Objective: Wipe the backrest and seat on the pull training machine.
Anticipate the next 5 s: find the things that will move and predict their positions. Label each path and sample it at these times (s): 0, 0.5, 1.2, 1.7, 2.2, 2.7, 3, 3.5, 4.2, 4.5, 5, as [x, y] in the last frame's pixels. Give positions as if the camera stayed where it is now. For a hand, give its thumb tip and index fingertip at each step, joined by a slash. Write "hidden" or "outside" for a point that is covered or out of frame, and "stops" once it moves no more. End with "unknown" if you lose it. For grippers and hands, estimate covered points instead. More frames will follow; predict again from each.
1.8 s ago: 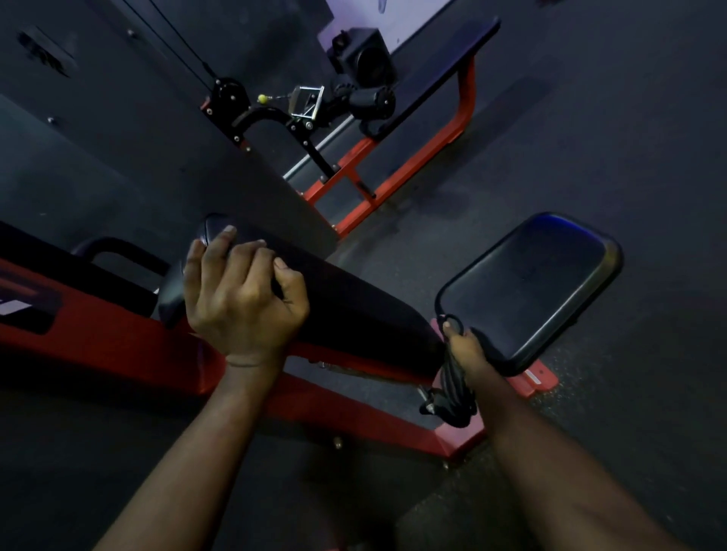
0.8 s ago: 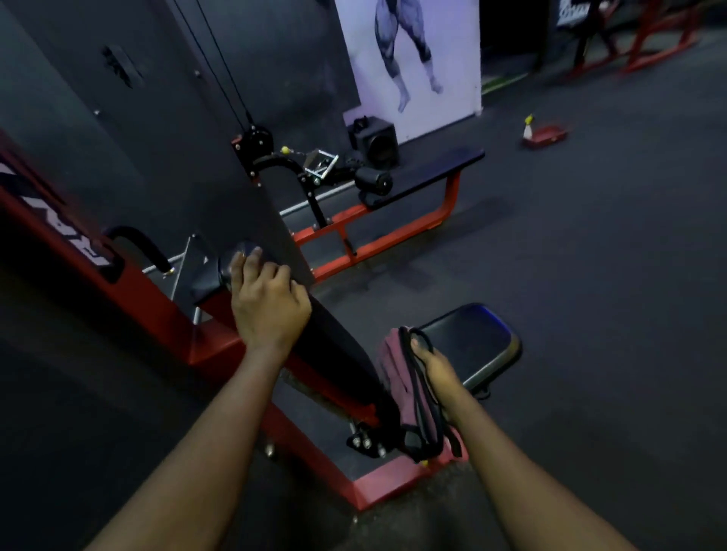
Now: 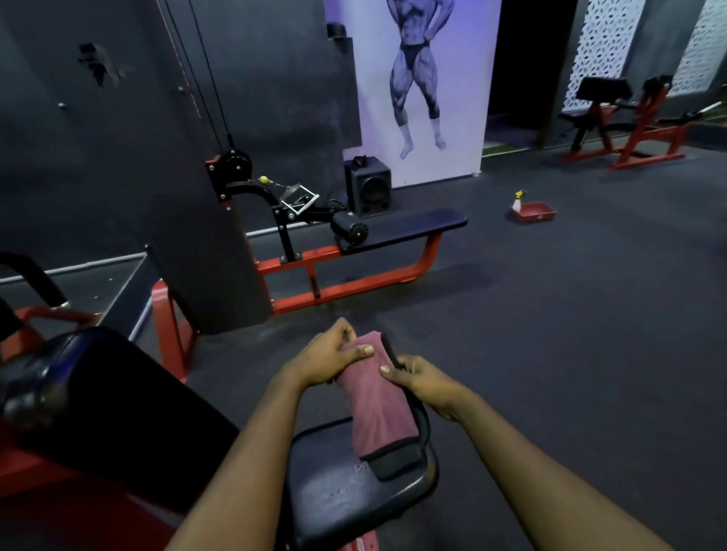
pink cloth with dark trim: [379, 400] [414, 360] [369, 380] [387, 376] [388, 401] [400, 408] [407, 456] [407, 458] [406, 432] [412, 454] [403, 460]
left hand: [371, 347]/[351, 345] [383, 328]/[372, 330] [331, 407]/[337, 410] [428, 408]/[427, 409] [450, 415]/[443, 421] [442, 415]/[442, 430] [437, 422]/[436, 437] [431, 424]/[431, 440] [454, 412]/[446, 418] [444, 426]/[440, 436] [432, 436]/[436, 454]
right hand: [378, 367]/[375, 372] [409, 345]/[395, 348] [365, 381]/[358, 373] [386, 374]/[374, 375] [388, 391]/[384, 404] [417, 397]/[423, 415] [429, 446]/[437, 476] [432, 452]/[435, 483] [423, 420]/[435, 442] [436, 446]/[442, 475] [428, 456]/[431, 487]

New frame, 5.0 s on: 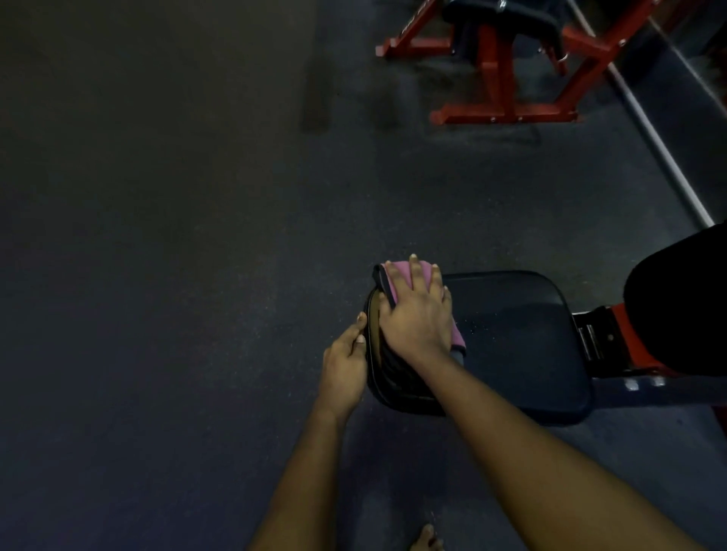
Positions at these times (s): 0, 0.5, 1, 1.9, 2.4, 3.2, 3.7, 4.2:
pink cloth with dark trim: [417, 304] [432, 299] [434, 325] [442, 342] [454, 313] [471, 342] [483, 336] [494, 326]
left hand: [359, 336]/[364, 315] [358, 344]/[364, 316] [358, 344]/[366, 317] [373, 306]/[368, 285] stops
right hand: [383, 294]/[393, 263] [399, 287]/[415, 260] [397, 320]/[416, 280] [409, 341]/[416, 298] [421, 318]/[424, 277] [437, 343]/[457, 298] [455, 329]/[463, 287] [462, 316]/[476, 278]

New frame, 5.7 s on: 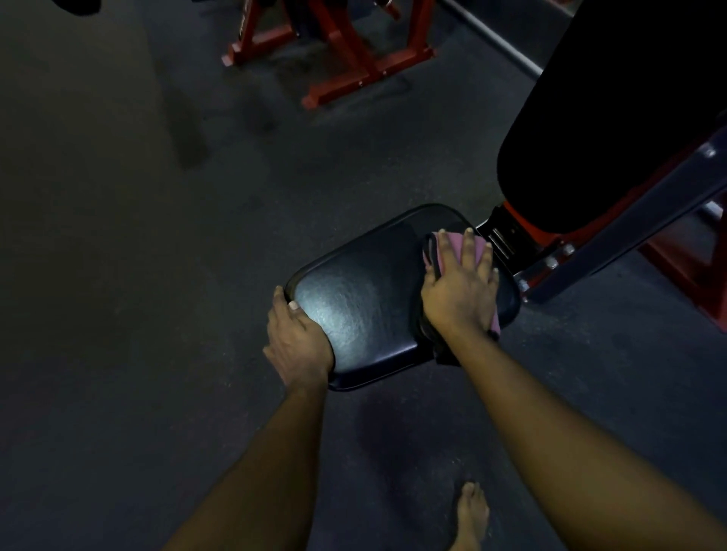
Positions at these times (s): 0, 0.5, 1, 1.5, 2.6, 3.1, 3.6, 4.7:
pink cloth with dark trim: [459, 278] [494, 289] [484, 257] [456, 276] [412, 239] [493, 280] [357, 350] [408, 361]
left hand: [290, 304]/[276, 287] [285, 289]/[287, 299] [289, 286]/[286, 295] [287, 288]/[290, 298] [282, 288]/[291, 297] [292, 285]/[281, 276] [252, 281]/[285, 287] [315, 263]/[318, 263]
right hand: [431, 271]/[449, 232] [470, 270]/[506, 247] [456, 234]/[477, 218] [427, 289]/[425, 242] [361, 234]/[362, 223] [464, 271]/[479, 236] [322, 363]/[334, 309] [395, 343]/[439, 345]

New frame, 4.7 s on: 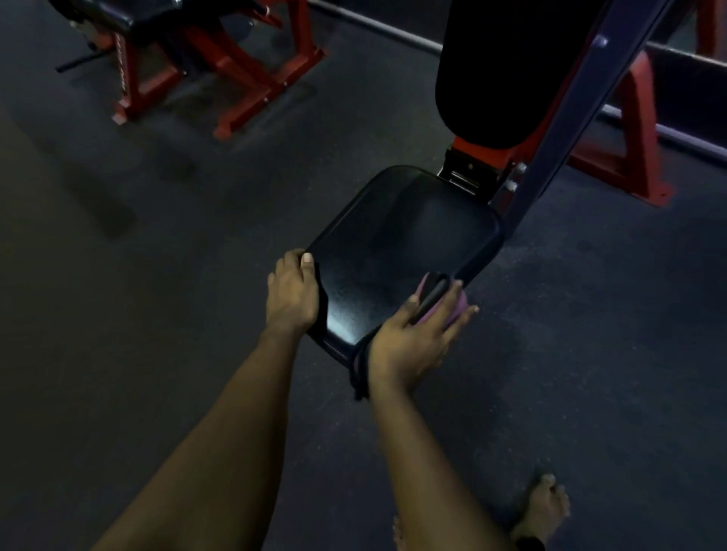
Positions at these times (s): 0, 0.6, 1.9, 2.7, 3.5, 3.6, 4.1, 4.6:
pink cloth with dark trim: [429, 309] [469, 264] [440, 309] [491, 213] [389, 171] [381, 163] [384, 179] [326, 219]
left hand: [303, 255]/[305, 258] [299, 242]/[296, 258] [301, 243]/[295, 257] [301, 242]/[297, 259] [289, 248]/[300, 264] [284, 248]/[298, 266] [261, 258]/[284, 275] [221, 323]/[250, 325]
right hand: [411, 298]/[452, 283] [439, 248]/[467, 215] [447, 289]/[486, 293] [446, 204]/[454, 174] [348, 182]/[364, 180] [330, 209]/[340, 198] [355, 185]/[363, 180] [270, 271]/[279, 256]

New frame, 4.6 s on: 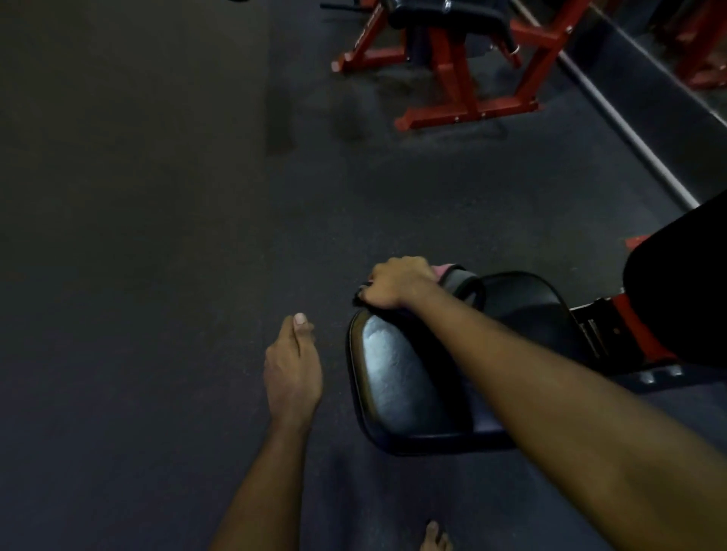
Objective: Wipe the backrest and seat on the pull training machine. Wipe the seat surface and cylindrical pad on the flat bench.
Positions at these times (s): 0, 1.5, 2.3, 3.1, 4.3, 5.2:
pink cloth with dark trim: [437, 282] outside hidden hidden hidden hidden
left hand: [293, 314]/[312, 328] [156, 410]/[183, 363] unknown
right hand: [359, 292]/[375, 280] [257, 505]/[369, 415] unknown

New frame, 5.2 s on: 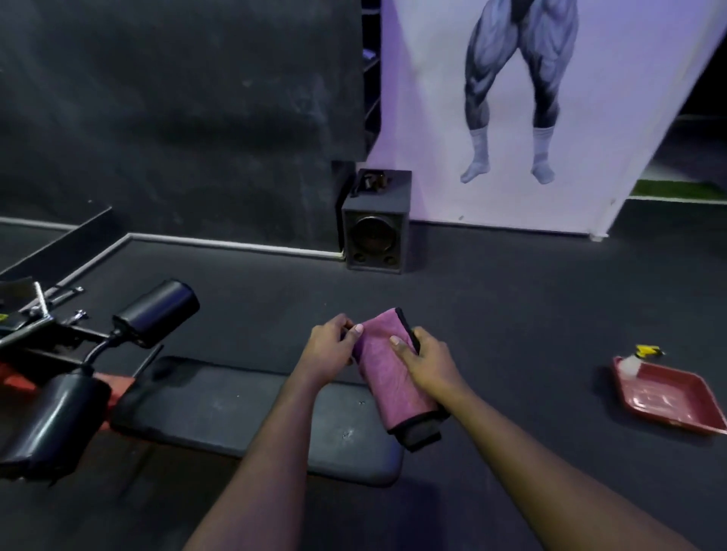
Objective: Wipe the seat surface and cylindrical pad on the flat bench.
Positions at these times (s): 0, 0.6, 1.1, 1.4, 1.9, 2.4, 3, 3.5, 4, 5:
pink cloth with dark trim: [396, 375] [363, 291] [340, 260] [342, 285] [372, 338] [380, 400] [386, 410] [392, 413] [383, 430] [380, 403]
left hand: [358, 328]/[353, 339] [324, 276]/[324, 286] [305, 260]/[312, 265] [320, 301]/[327, 302] [407, 368]/[403, 367] [410, 412]/[402, 423] [426, 432]/[419, 443] [430, 430]/[423, 440] [426, 426]/[419, 437] [409, 430]/[403, 444]
right hand: [394, 339]/[403, 350] [348, 270]/[357, 275] [320, 251]/[329, 251] [322, 284]/[325, 282] [365, 340]/[356, 353] [386, 405]/[380, 419] [403, 413]/[398, 430] [406, 411]/[408, 431] [398, 434]/[395, 454] [389, 405]/[388, 421]

